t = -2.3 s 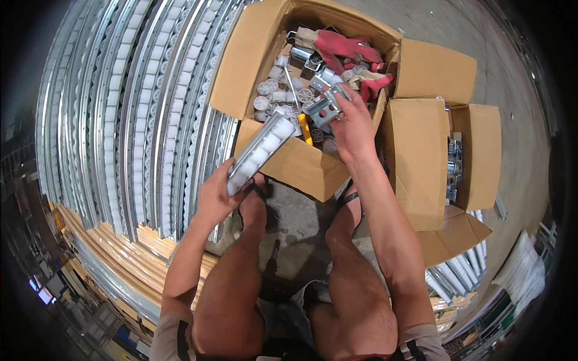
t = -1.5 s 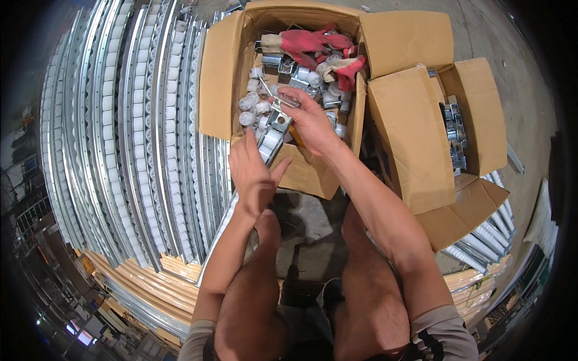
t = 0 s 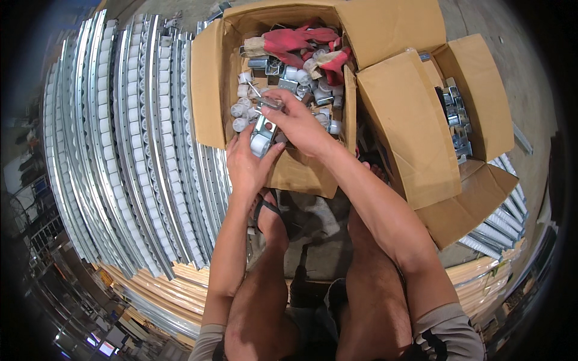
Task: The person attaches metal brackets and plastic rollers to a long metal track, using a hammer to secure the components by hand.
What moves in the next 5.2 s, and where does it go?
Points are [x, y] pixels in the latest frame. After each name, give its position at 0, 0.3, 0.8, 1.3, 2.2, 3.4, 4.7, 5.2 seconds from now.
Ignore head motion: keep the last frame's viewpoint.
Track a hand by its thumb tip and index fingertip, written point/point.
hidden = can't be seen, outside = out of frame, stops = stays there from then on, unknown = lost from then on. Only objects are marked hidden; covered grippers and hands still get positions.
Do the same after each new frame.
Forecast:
long metal track with white rollers: [258, 147] [256, 146] [257, 147] [260, 145] [247, 158] [254, 166] stops
metal end bracket with round hole: [268, 118] [270, 119] [270, 121] [271, 119] [260, 127] [269, 137] stops
hammer with metal handle: hidden hidden [333, 144] [333, 144] [321, 119] [327, 97] [334, 85] [305, 114]
left hand: [280, 147]/[251, 126] [278, 147]/[250, 126] [280, 145]/[249, 129] [279, 141]/[255, 127] [268, 150]/[240, 139] [275, 160]/[249, 147] [277, 159]/[252, 146] [279, 160]/[254, 149]
right hand: [262, 111]/[262, 97] [266, 111]/[270, 97] [267, 110]/[270, 98] [268, 114]/[267, 100] [320, 123]/[322, 115] [316, 109]/[309, 102] [329, 93]/[323, 78] [313, 110]/[307, 93]

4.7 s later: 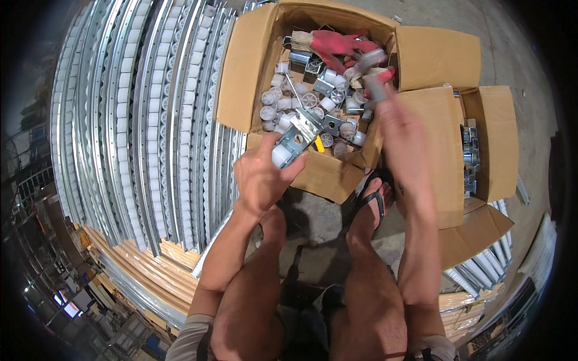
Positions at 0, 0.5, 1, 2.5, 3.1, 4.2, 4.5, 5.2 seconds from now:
long metal track with white rollers: [280, 158] [283, 159] [284, 159] [289, 160] [294, 165] stops
metal end bracket with round hole: [301, 132] [302, 136] [304, 135] [310, 140] [314, 139] [310, 146] stops
hammer with metal handle: [383, 100] [350, 120] [354, 125] hidden hidden hidden hidden hidden
left hand: [304, 156]/[282, 137] [306, 158]/[283, 141] [304, 159]/[284, 142] [312, 163]/[282, 155] [316, 171]/[286, 160] [315, 168]/[293, 140] stops
right hand: [375, 107]/[370, 90] [357, 118]/[352, 101] [357, 124]/[358, 120] [310, 103]/[306, 119] [306, 108]/[313, 122] [302, 123]/[312, 129] [303, 122]/[313, 131] [299, 118]/[312, 128]

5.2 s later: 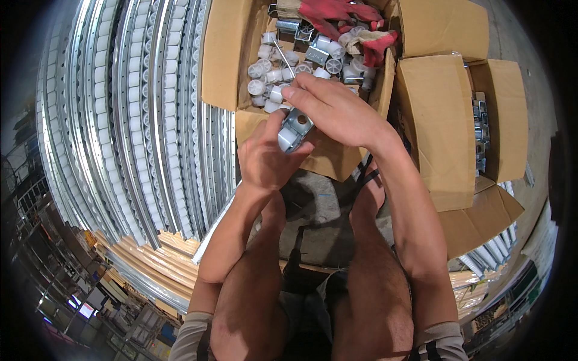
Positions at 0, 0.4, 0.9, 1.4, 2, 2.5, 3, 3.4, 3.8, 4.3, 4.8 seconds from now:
metal end bracket with round hole: [300, 120] [298, 121] [296, 117] [295, 120] [297, 121] [297, 120] [299, 110] [303, 108] [299, 107] stops
hammer with metal handle: hidden hidden hidden hidden hidden hidden [353, 119] [351, 109] [387, 73] [370, 77] [363, 97]
left hand: [309, 146]/[287, 114] [307, 145]/[283, 114] [308, 146]/[279, 114] [308, 146]/[278, 115] [308, 145]/[284, 115] [305, 145]/[285, 115] [305, 138]/[282, 112] [304, 136]/[283, 111] [303, 135]/[282, 111] stops
right hand: [286, 91]/[303, 101] [286, 91]/[303, 100] [283, 89]/[297, 98] [281, 90]/[298, 98] [281, 92]/[300, 99] [278, 91]/[296, 100] [323, 57]/[331, 75] [347, 112]/[347, 103] [380, 80]/[375, 77] [373, 84]/[370, 74] [374, 93]/[370, 81]

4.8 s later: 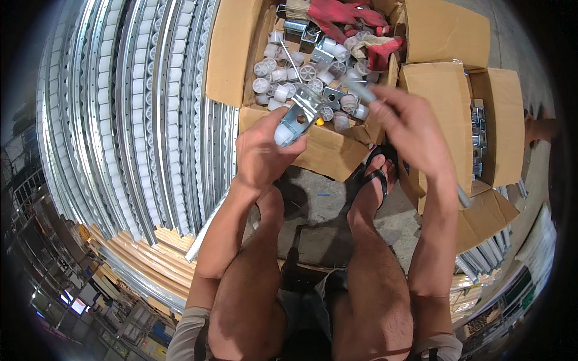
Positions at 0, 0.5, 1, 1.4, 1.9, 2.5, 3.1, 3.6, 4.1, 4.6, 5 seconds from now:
hammer with metal handle: [371, 99] [355, 112] [364, 106] [353, 110] [376, 94] [358, 116] [415, 91] [385, 111] [410, 94] [384, 113] [364, 123]
left hand: [305, 136]/[289, 111] [302, 137]/[284, 112] [302, 135]/[285, 111] [303, 133]/[286, 112] [305, 134]/[287, 114] [302, 136]/[283, 116] [307, 138]/[288, 118] [309, 137]/[291, 116] [309, 141]/[290, 121] stops
right hand: [381, 96]/[377, 84] [373, 107]/[370, 98] [365, 110]/[363, 95] [354, 117]/[353, 104] [373, 104]/[370, 92] [368, 119]/[369, 103] [404, 102]/[403, 87] [388, 115]/[387, 101] [397, 108]/[393, 96] [393, 120]/[391, 107] [392, 118]/[394, 99]

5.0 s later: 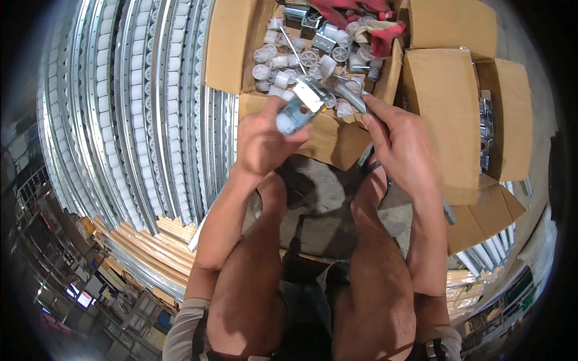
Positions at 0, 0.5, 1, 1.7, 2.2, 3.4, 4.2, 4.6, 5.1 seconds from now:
long metal track with white rollers: [285, 125] [283, 125] [284, 124] [274, 135] [269, 151] [276, 142] [281, 141] [279, 138] [275, 141]
metal end bracket with round hole: [306, 100] [304, 99] [311, 95] [282, 87] stops
hammer with metal handle: [363, 107] [409, 84] [373, 92] [343, 86] [354, 89] [336, 107] [333, 110] [346, 108] [372, 87]
left hand: [307, 130]/[287, 111] [307, 130]/[284, 112] [307, 126]/[287, 105] [294, 138]/[261, 111] [279, 170]/[273, 149] [288, 146]/[273, 134] [288, 145]/[272, 132] [288, 144]/[271, 133] [283, 149]/[267, 136]
right hand: [394, 103]/[396, 84] [407, 94]/[405, 79] [375, 94]/[377, 92] [328, 79]/[340, 75] [352, 95]/[360, 87] [342, 119]/[335, 93] [341, 116]/[338, 89] [347, 121]/[349, 97] [362, 92]/[361, 91]

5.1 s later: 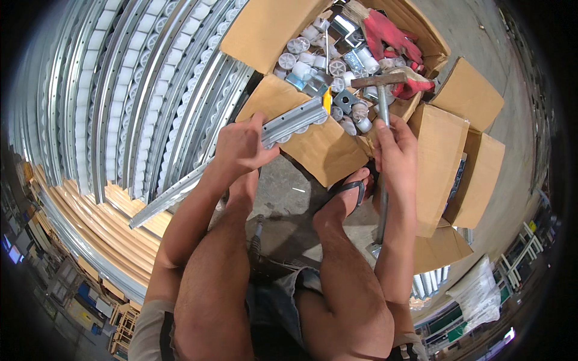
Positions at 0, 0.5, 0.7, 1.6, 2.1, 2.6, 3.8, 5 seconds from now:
long metal track with white rollers: [268, 134] [263, 136] [265, 149] [295, 130] [275, 117] [277, 120] [289, 123] [283, 122]
metal end bracket with round hole: [305, 83] [305, 83] [305, 83] [322, 82] [354, 114] [339, 126] [330, 109] [322, 109]
hammer with metal handle: [385, 120] [372, 109] [369, 106] [371, 98] [373, 93] stops
left hand: [274, 146]/[261, 127] [266, 159]/[267, 138] [264, 170]/[271, 153] [300, 137]/[291, 114] [285, 133]/[279, 103] [287, 137]/[283, 104] [292, 136]/[288, 112] [292, 134]/[282, 112]
right hand: [379, 121]/[374, 119] [368, 110]/[370, 111] [366, 111]/[371, 104] [336, 85]/[337, 81] [357, 120]/[362, 107] [344, 149]/[346, 131] [327, 87]/[327, 90] [319, 90]/[315, 84]

